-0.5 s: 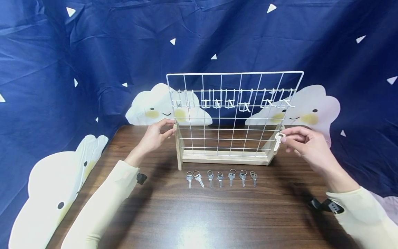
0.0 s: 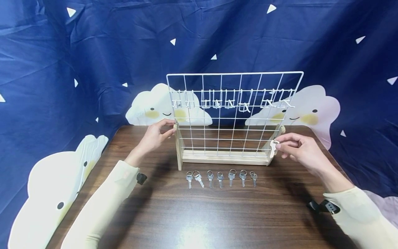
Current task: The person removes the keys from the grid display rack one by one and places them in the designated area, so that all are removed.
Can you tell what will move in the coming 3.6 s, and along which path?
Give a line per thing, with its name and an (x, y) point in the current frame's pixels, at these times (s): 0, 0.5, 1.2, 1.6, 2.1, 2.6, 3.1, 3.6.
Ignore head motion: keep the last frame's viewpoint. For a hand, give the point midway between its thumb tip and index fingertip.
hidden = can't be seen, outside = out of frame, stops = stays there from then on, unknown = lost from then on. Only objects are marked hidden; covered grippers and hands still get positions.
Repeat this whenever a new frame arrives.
silver key with ring: (273, 147) (270, 154) (268, 163) (267, 167) (263, 173) (262, 177) stops
right hand: (280, 144) (276, 150) (273, 159) (273, 163) (269, 170) (268, 174) stops

